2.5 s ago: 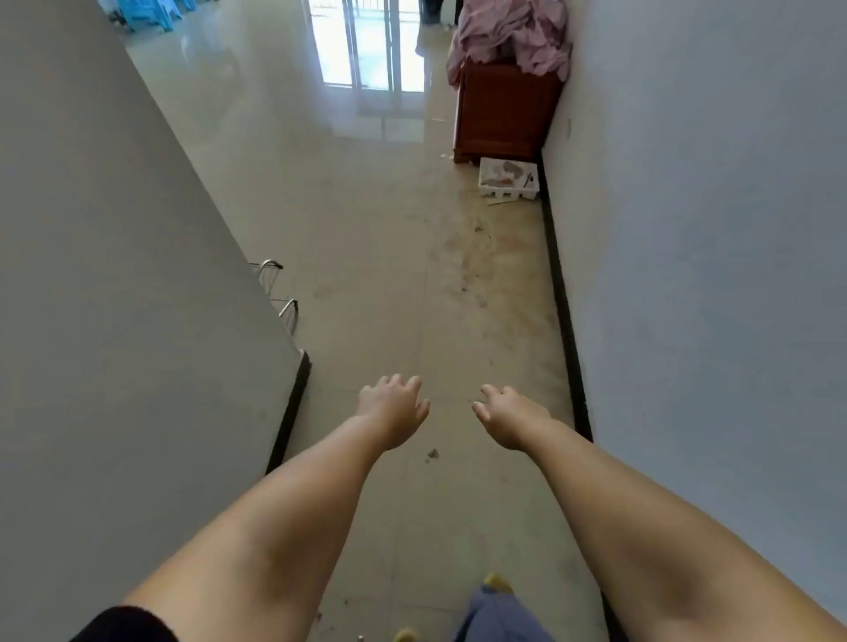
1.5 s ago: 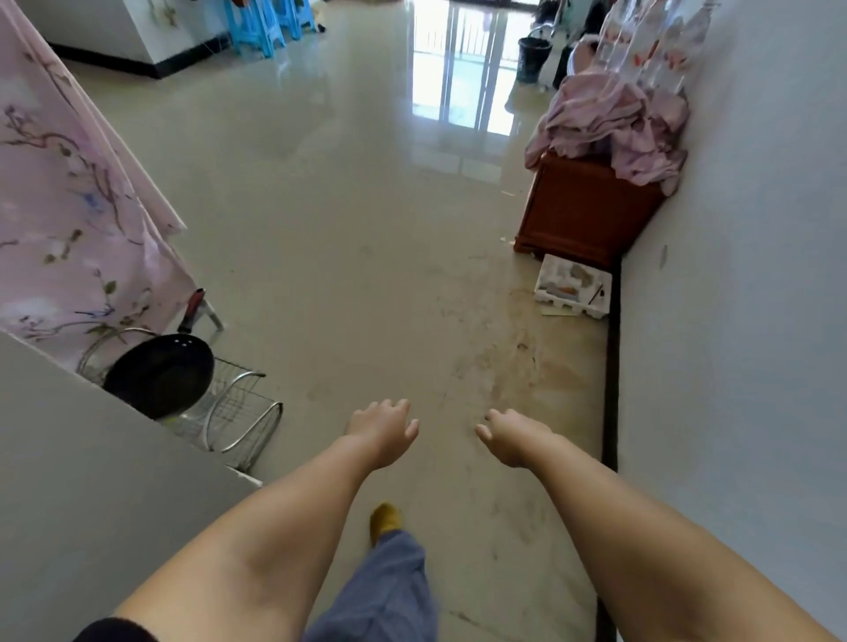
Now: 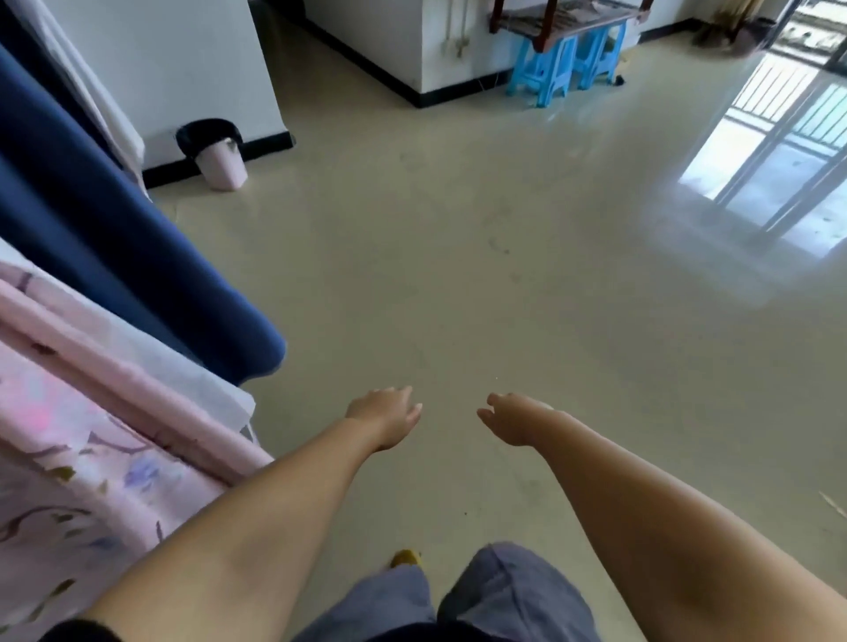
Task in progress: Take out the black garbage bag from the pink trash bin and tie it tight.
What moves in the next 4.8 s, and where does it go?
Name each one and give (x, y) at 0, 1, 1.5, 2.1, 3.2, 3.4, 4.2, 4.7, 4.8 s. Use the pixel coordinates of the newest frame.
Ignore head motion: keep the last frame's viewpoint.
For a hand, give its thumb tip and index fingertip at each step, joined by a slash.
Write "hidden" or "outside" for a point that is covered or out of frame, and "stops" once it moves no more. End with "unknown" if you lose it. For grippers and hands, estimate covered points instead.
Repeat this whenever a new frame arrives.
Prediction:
left hand: (418, 402)/(406, 394) (307, 173)/(300, 186) (260, 113)/(255, 125) (220, 67)/(216, 79) (205, 145)/(214, 153) (205, 144)/(208, 148) (194, 151)/(196, 153) (200, 132)/(199, 130) (207, 129)/(208, 125)
right hand: (483, 406)/(493, 397) (353, 161)/(359, 167) (298, 109)/(305, 116) (256, 65)/(262, 73) (228, 136)/(234, 145) (228, 137)/(230, 146) (242, 129)/(240, 128) (228, 115)/(219, 114) (218, 121)/(212, 121)

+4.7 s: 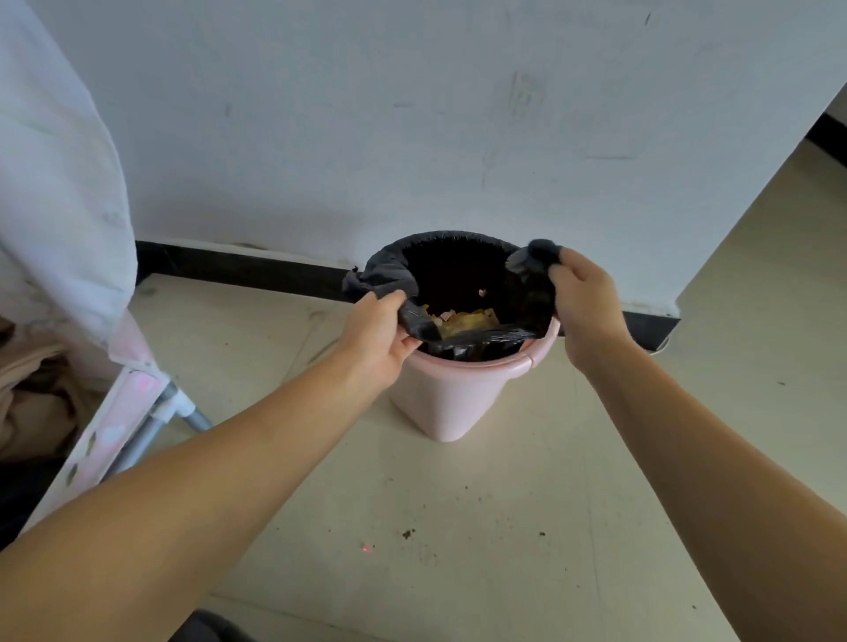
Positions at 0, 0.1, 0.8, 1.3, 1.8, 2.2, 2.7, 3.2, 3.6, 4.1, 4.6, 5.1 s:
black garbage bag: (457, 294) (454, 300) (420, 302) (431, 291) (404, 311) (424, 303) (424, 316) (441, 335) (433, 319) (521, 191) (548, 389) (510, 421)
pink trash bin: (457, 364) (457, 364) (436, 354) (464, 346) (439, 348) (433, 347) (433, 347) (433, 347) (428, 353) (414, 334) (402, 303) (406, 299)
left hand: (405, 296)/(409, 281) (433, 300)/(448, 286) (360, 295)/(355, 287) (387, 301)/(385, 300) (357, 293)/(365, 301) (403, 311)/(421, 318) (393, 272)/(396, 256) (432, 311)/(453, 317) (350, 316)/(328, 291) (380, 334)/(366, 326) (381, 303)/(367, 309) (518, 340)/(494, 332)
right hand: (552, 275)/(523, 258) (498, 285)/(475, 272) (492, 329)/(472, 337) (387, 343)/(399, 296) (415, 330)/(385, 323) (442, 314)/(424, 298) (440, 329)/(424, 334) (442, 341)/(442, 303) (475, 285)/(456, 276) (596, 154)/(617, 110) (568, 329)/(549, 318) (502, 353)/(493, 319)

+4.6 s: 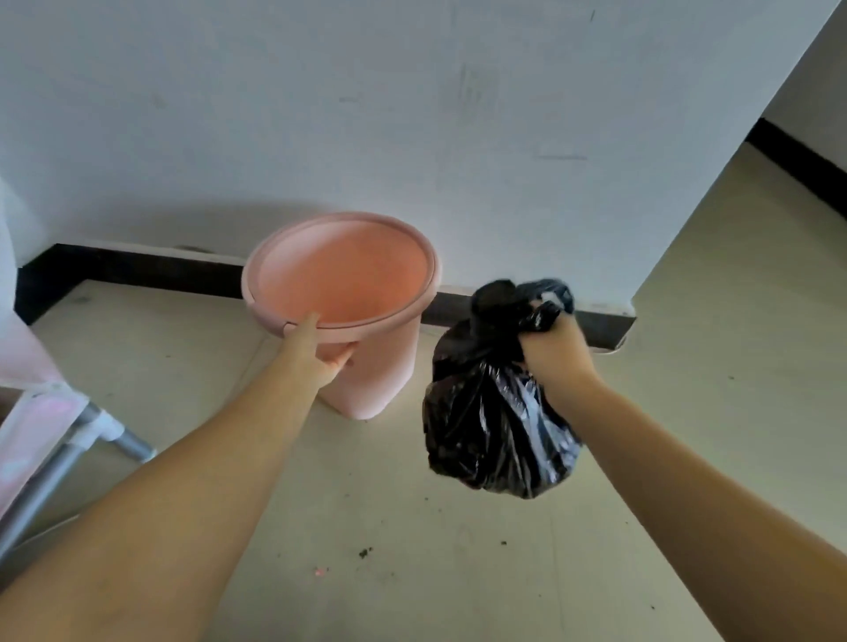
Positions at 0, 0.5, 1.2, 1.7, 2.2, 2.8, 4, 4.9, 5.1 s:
black garbage bag: (500, 397) (461, 432) (455, 433) (441, 421) (438, 418) (435, 465) (442, 478) (435, 484) (433, 487)
left hand: (327, 310)/(314, 316) (466, 348)/(445, 338) (397, 341)/(425, 349) (386, 254)/(407, 275) (442, 226)/(429, 253) (458, 267)/(495, 267) (453, 355)/(465, 386) (311, 417)/(290, 431) (298, 419)/(282, 436)
right hand: (520, 334)/(500, 322) (452, 361)/(444, 324) (446, 341)/(454, 350) (518, 238)/(495, 230) (477, 296)/(490, 248) (419, 299)/(440, 352) (463, 360)/(459, 347) (560, 438)/(561, 458) (571, 451)/(573, 469)

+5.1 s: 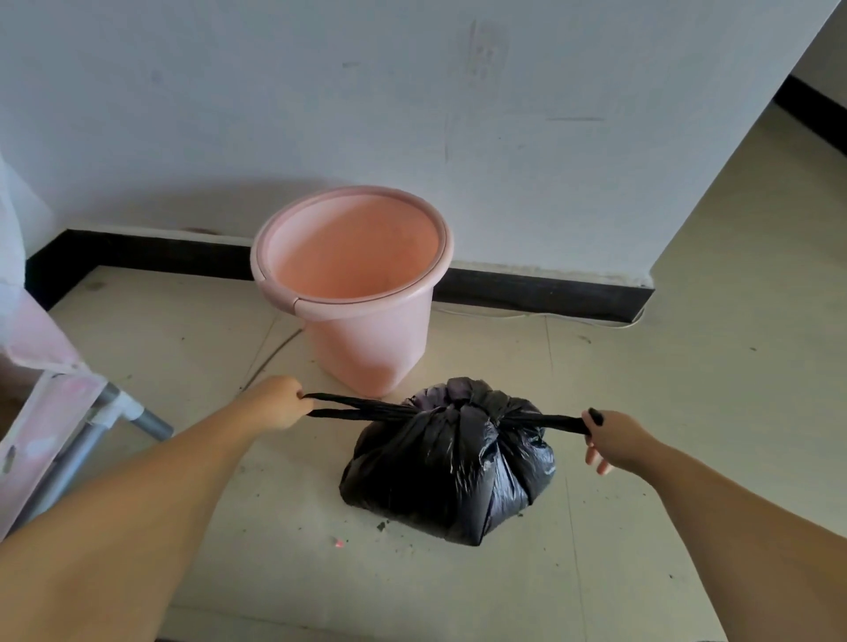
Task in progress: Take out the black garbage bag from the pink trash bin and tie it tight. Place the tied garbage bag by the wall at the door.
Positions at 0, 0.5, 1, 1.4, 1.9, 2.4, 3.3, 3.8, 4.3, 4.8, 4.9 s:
black garbage bag: (450, 461) (451, 455) (446, 458) (445, 466) (537, 393) hidden hidden hidden hidden hidden hidden
left hand: (313, 397)/(297, 413) (455, 330)/(446, 331) (457, 336)/(450, 360) (471, 371)/(448, 389) (553, 247)/(496, 259) unknown
right hand: (589, 424)/(591, 441) (498, 309)/(482, 333) (463, 352)/(484, 358) (485, 384)/(505, 390) (604, 269)/(662, 249) unknown

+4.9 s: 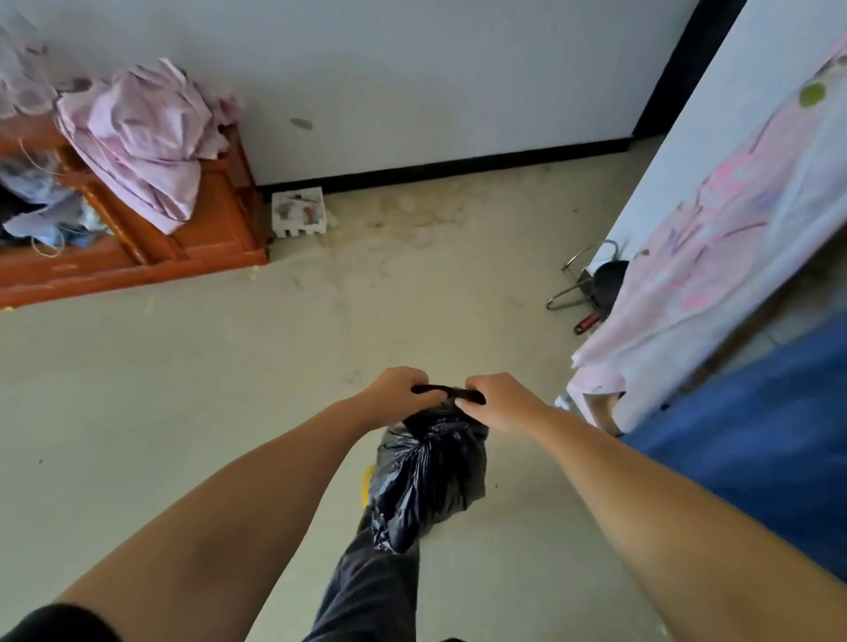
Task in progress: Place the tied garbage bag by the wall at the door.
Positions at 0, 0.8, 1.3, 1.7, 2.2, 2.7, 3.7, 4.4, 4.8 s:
black garbage bag: (427, 470) (451, 268) (475, 200) (490, 169) (555, 149) (606, 136) (641, 132) (602, 176) (605, 175)
left hand: (442, 392)/(416, 403) (470, 136)/(456, 141) (498, 76)/(486, 79) (524, 54)/(514, 48) (593, 32)/(584, 33) (651, 25)/(641, 27) (677, 39)/(670, 45) (639, 65)/(636, 67) (649, 60)/(647, 66)
right hand: (457, 398)/(472, 408) (480, 142)/(487, 145) (505, 82)/(511, 83) (531, 56)/(534, 60) (598, 37)/(602, 36) (655, 28)/(657, 31) (684, 33)/(681, 41) (634, 114)/(636, 119) (650, 89)/(650, 93)

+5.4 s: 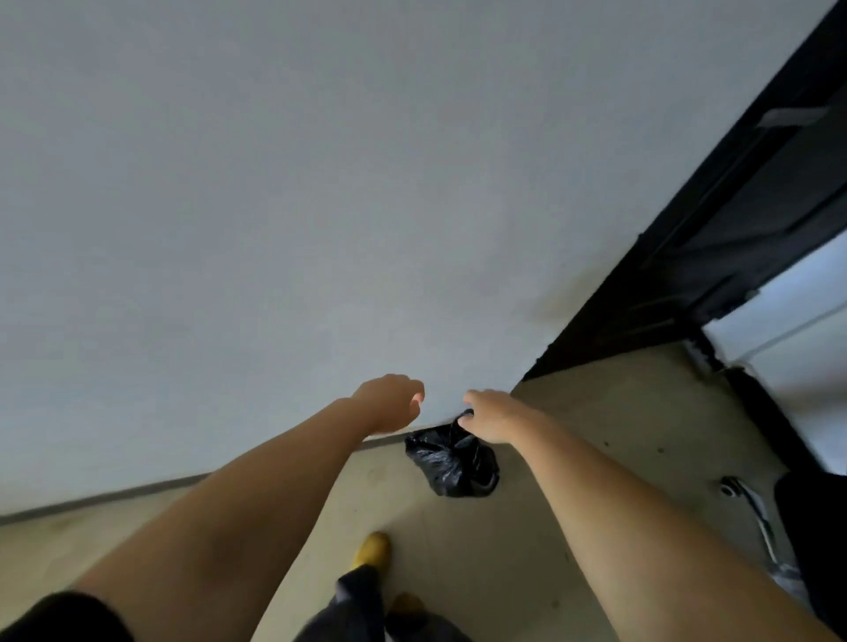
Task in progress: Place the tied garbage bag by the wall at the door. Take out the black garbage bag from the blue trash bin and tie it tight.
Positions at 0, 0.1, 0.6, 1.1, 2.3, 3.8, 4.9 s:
left hand: (415, 398)/(420, 394) (370, 423)/(376, 417) outside outside unknown
right hand: (461, 415)/(467, 401) (434, 427)/(437, 411) outside/(140, 598) outside unknown

